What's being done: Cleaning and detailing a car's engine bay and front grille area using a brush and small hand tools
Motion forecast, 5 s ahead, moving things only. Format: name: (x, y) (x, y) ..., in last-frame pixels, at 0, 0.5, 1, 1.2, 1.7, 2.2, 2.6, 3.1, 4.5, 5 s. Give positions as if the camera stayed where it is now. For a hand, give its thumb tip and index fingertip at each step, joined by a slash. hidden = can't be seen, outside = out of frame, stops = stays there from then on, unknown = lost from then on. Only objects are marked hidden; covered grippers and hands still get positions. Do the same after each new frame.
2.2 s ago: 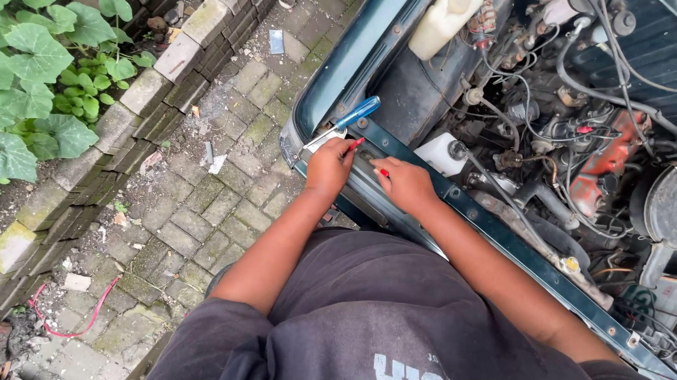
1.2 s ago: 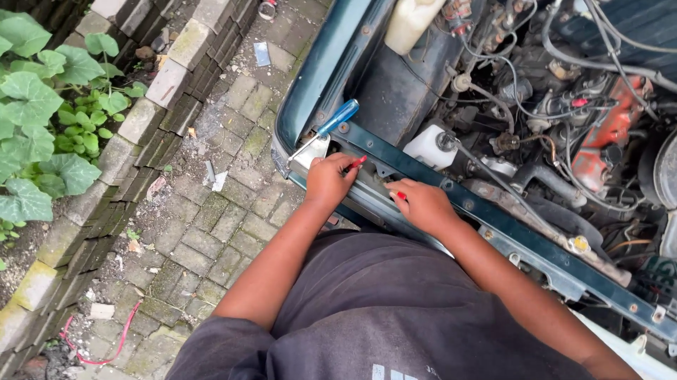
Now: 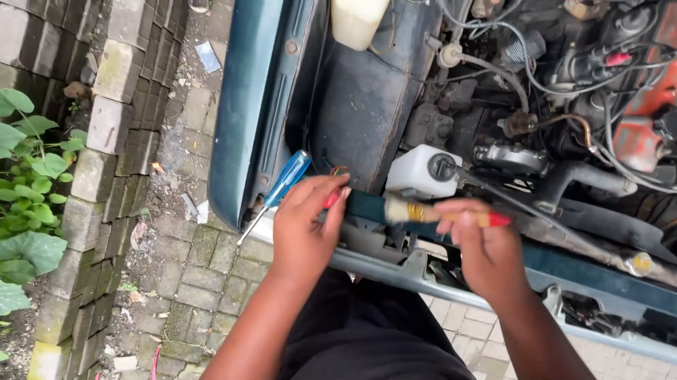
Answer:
round wooden brush with pale bristles and red tip: (444, 214) (378, 156) (393, 138) (394, 117) (371, 141) (378, 123) (387, 92) (412, 110) (606, 153) (637, 205)
red plastic brush with black bristles: (331, 199) (366, 130) (369, 128) (357, 126) (351, 130) (349, 132) (352, 129) (358, 128) (354, 128) (358, 125)
left hand: (346, 190)/(349, 179) (369, 139)/(368, 128) (371, 135)/(368, 129) (368, 130)/(367, 122) (361, 126)/(360, 113) (359, 126)/(356, 110) (361, 125)/(359, 110) (367, 125)/(366, 111) (362, 131)/(363, 122) (366, 131)/(368, 122)
right hand: (465, 207)/(437, 203) (377, 155)/(374, 160) (397, 129)/(392, 140) (399, 116)/(393, 124) (370, 144)/(376, 155) (380, 121)/(380, 130) (390, 93)/(384, 97) (413, 99)/(411, 107) (627, 152)/(605, 152) (654, 210)/(631, 209)

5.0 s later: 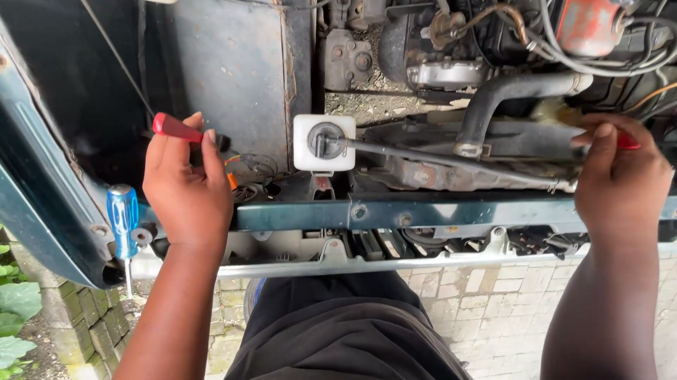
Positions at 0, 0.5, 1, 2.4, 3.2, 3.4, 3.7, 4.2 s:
round wooden brush with pale bristles and red tip: (585, 125) (583, 158) (571, 167) (564, 181) outside outside outside outside
red plastic brush with black bristles: (188, 132) (195, 127) (201, 125) (208, 161) (570, 163) (554, 156) (544, 143) (554, 145)
left hand: (204, 135)/(202, 122) (206, 137)/(206, 119) (213, 142)/(214, 126) (229, 167)/(228, 156) (566, 165)/(591, 152) (544, 160)/(562, 143) (536, 150)/(551, 133) (542, 153)/(555, 131)
right hand: (604, 128)/(578, 130) (612, 158)/(586, 157) (606, 176)/(579, 165) (599, 187)/(554, 175) outside/(672, 163) outside/(662, 172) outside outside/(655, 146)

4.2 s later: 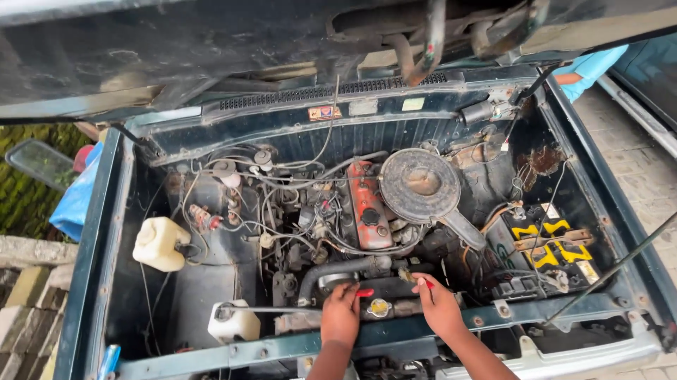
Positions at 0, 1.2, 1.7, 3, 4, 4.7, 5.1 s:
round wooden brush with pale bristles and red tip: (417, 280) (384, 192) (386, 192) (349, 205) (399, 200) (382, 196) (373, 198)
red plastic brush with black bristles: (361, 293) (356, 296) (347, 182) (395, 206) (364, 204) (391, 210) (401, 234)
left hand: (354, 299)/(358, 285) (358, 294)/(360, 283) (353, 183)/(354, 176) (397, 209)/(402, 201) (363, 199)/(365, 191) (380, 204)/(389, 196) (395, 232)/(402, 223)
right hand: (421, 281)/(411, 279) (391, 187)/(383, 193) (392, 184)/(386, 191) (349, 205)/(347, 201) (392, 204)/(401, 217) (408, 206)/(394, 198) (378, 195)/(377, 193)

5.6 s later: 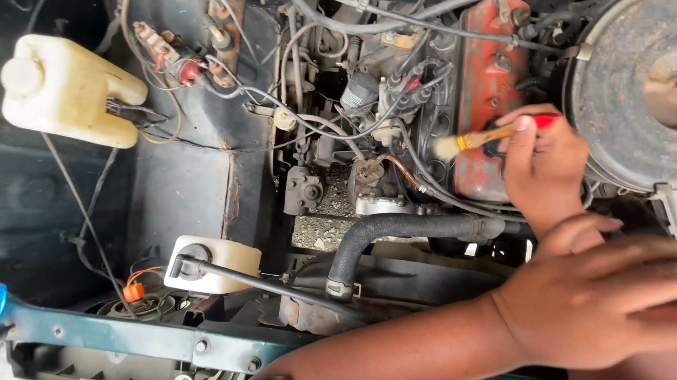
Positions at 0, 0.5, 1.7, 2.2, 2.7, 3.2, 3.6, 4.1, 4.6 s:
round wooden brush with pale bristles and red tip: (495, 134) (456, 154) (460, 158) (449, 171) (466, 131) (447, 139) (445, 144) (435, 140) (439, 156)
red plastic brush with black bristles: (661, 262) (674, 276) outside (673, 279) (669, 272) (672, 274) (671, 275) (670, 273) hidden
left hand: outside/(675, 303) outside (666, 261)/outside outside outside outside outside outside (662, 262)/(671, 269)
right hand: (526, 117)/(505, 122) (478, 137)/(464, 144) (476, 141)/(461, 153) (452, 152)/(451, 162) (475, 126)/(473, 124) (446, 147)/(442, 137) (441, 153)/(436, 146) (439, 154)/(434, 141) (439, 162)/(435, 158)

